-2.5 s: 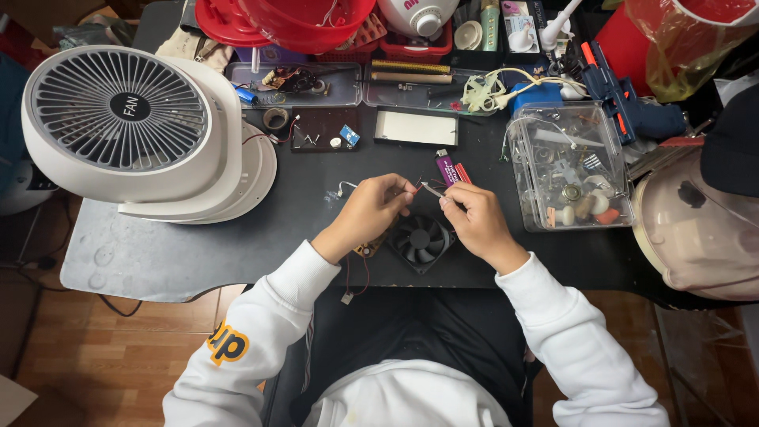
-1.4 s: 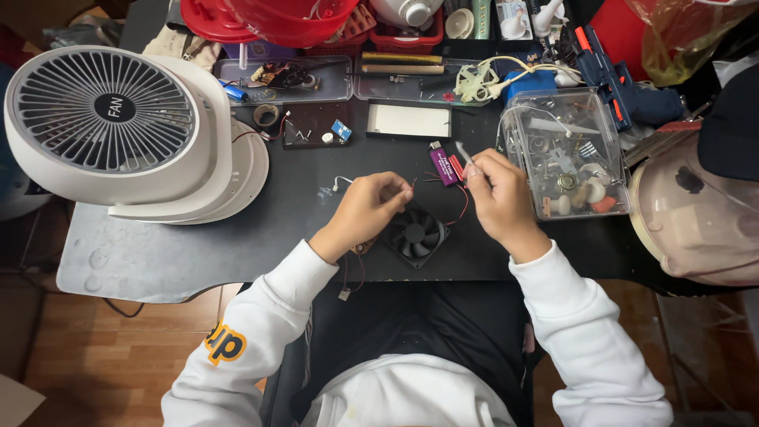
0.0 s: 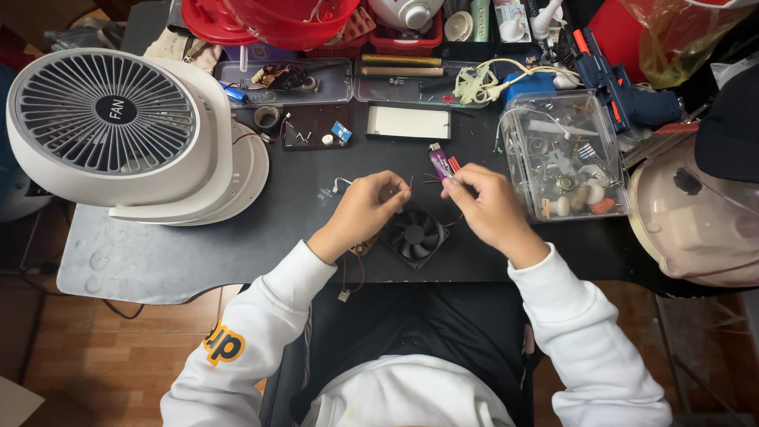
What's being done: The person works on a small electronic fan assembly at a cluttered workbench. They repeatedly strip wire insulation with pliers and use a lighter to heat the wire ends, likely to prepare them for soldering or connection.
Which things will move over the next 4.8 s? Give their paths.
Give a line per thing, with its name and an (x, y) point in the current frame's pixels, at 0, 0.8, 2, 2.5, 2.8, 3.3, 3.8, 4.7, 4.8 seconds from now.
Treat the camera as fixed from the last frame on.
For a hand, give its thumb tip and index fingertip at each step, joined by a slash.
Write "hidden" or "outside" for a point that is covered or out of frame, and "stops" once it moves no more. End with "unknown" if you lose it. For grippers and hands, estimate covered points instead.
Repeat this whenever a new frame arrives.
metal nail clipper: hidden (424, 190) (425, 190) (426, 186) (425, 187) (425, 189) (426, 187) (467, 161) (471, 157)
right hand: (447, 180)/(446, 197) (428, 195)/(428, 213) (430, 195)/(431, 212) (433, 197)/(439, 213) (433, 196)/(440, 214) (431, 196)/(439, 217) (434, 191)/(440, 211) (471, 163)/(470, 191) (476, 161)/(476, 188)

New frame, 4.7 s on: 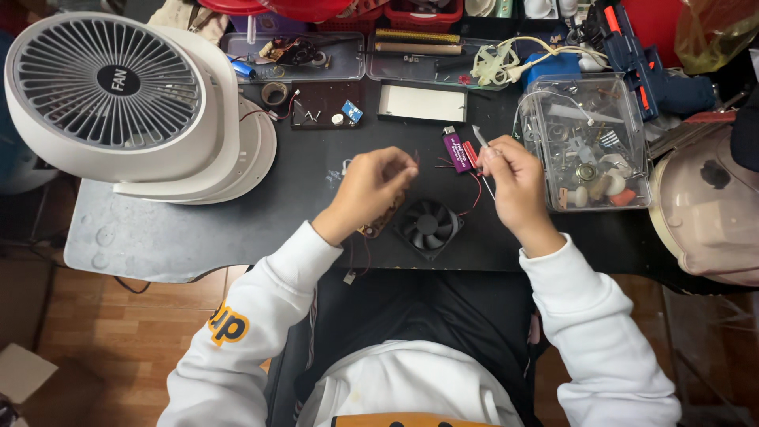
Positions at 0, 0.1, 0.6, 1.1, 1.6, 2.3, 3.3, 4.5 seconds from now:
metal nail clipper: (484, 146) (490, 141) (443, 169) (439, 174) (439, 173) (440, 171) (442, 169) (489, 160)
right hand: (488, 148)/(486, 177) (493, 146)/(492, 175) (451, 178)/(454, 196) (445, 182)/(449, 202) (446, 181)/(451, 202) (448, 176)/(452, 199) (447, 176)/(452, 196) (491, 165)/(501, 169)

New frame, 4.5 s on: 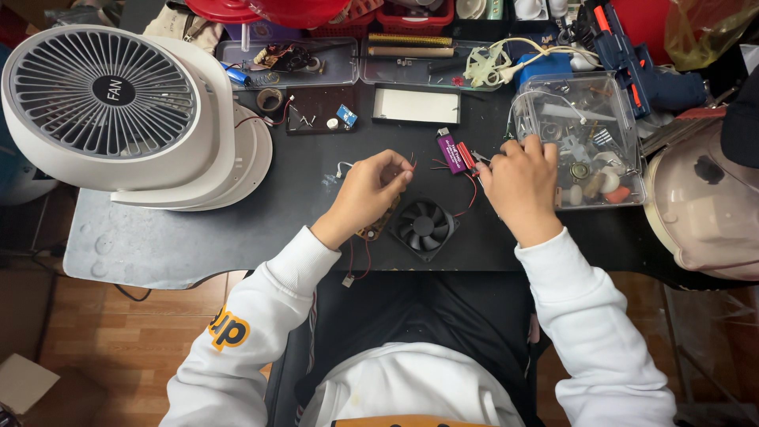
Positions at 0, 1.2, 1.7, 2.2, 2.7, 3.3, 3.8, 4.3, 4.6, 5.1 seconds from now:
metal nail clipper: (483, 160) hidden hidden hidden hidden (505, 166) stops
purple lighter: (451, 151) (451, 151) (451, 151) (451, 151) (453, 154) (462, 165) (454, 182) stops
left hand: (409, 176)/(408, 173) (411, 186)/(413, 179) (412, 188)/(414, 181) (404, 180)/(411, 172) (401, 181)/(414, 186) (417, 181)/(419, 186) (419, 186)/(422, 180) (420, 188)/(421, 180) (418, 185)/(411, 183) (416, 189)/(398, 186)
right hand: (486, 165)/(496, 169) (443, 179)/(442, 176) (434, 183)/(437, 180) (463, 169)/(465, 156) (457, 175)/(459, 169) (464, 178)/(455, 156) (435, 180)/(443, 188) (438, 183)/(440, 184) (440, 187)/(444, 184) (434, 188)/(440, 185)

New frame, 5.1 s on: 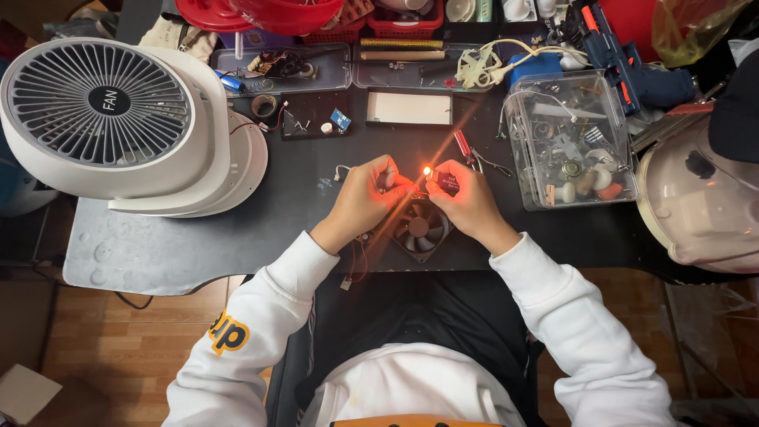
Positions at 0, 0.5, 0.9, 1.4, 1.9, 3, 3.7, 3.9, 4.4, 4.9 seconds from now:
metal nail clipper: (492, 165) (492, 165) (492, 165) (492, 165) (492, 165) (480, 159) (478, 163) (503, 141) (504, 124) (478, 148)
purple lighter: (445, 181) (444, 182) (444, 183) (443, 183) (444, 183) (494, 139) stops
right hand: (429, 189)/(435, 186) (426, 192)/(436, 188) (427, 192)/(434, 189) (427, 192)/(434, 188) (428, 193)/(434, 188) (476, 175)/(486, 172) (484, 171)/(492, 177) (517, 137)/(503, 137) (545, 126)/(534, 150) (508, 154)/(498, 173)

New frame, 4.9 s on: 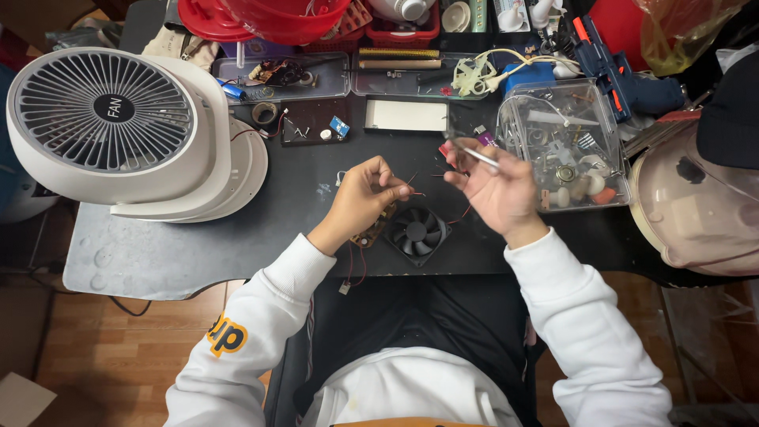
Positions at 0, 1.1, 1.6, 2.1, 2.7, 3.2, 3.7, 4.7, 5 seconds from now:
metal nail clipper: (473, 153) (430, 183) (424, 183) (430, 189) (425, 182) (423, 179) (424, 176) (425, 176) (416, 184)
right hand: (504, 160)/(494, 178) (443, 196)/(452, 207) (434, 196)/(440, 190) (432, 195)/(437, 187) (433, 187)/(439, 204) (432, 179)/(441, 203) (437, 176)/(445, 202) (437, 174)/(435, 191) (426, 188)/(431, 209)

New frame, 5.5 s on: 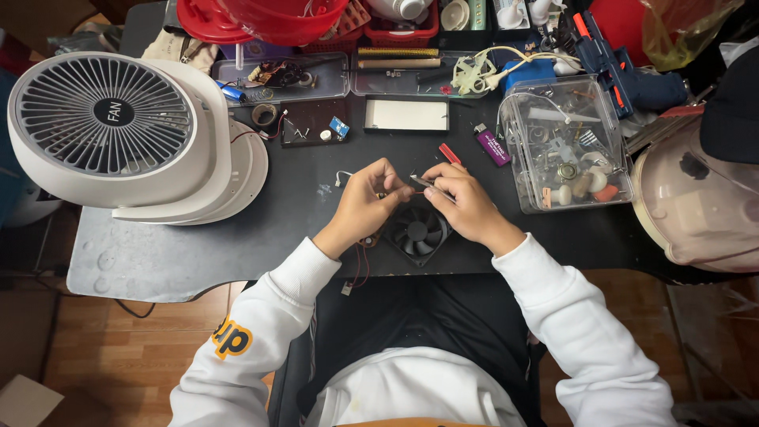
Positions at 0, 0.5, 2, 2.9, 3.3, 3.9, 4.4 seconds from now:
metal nail clipper: (427, 184) (427, 180) (424, 183) (427, 181) (426, 178) (430, 174) (481, 153)
right hand: (426, 191)/(444, 208) (428, 183)/(447, 208) (427, 187)/(443, 207) (428, 184)/(445, 208) (430, 179)/(441, 204) (438, 173)/(444, 189) (481, 143)/(460, 163)

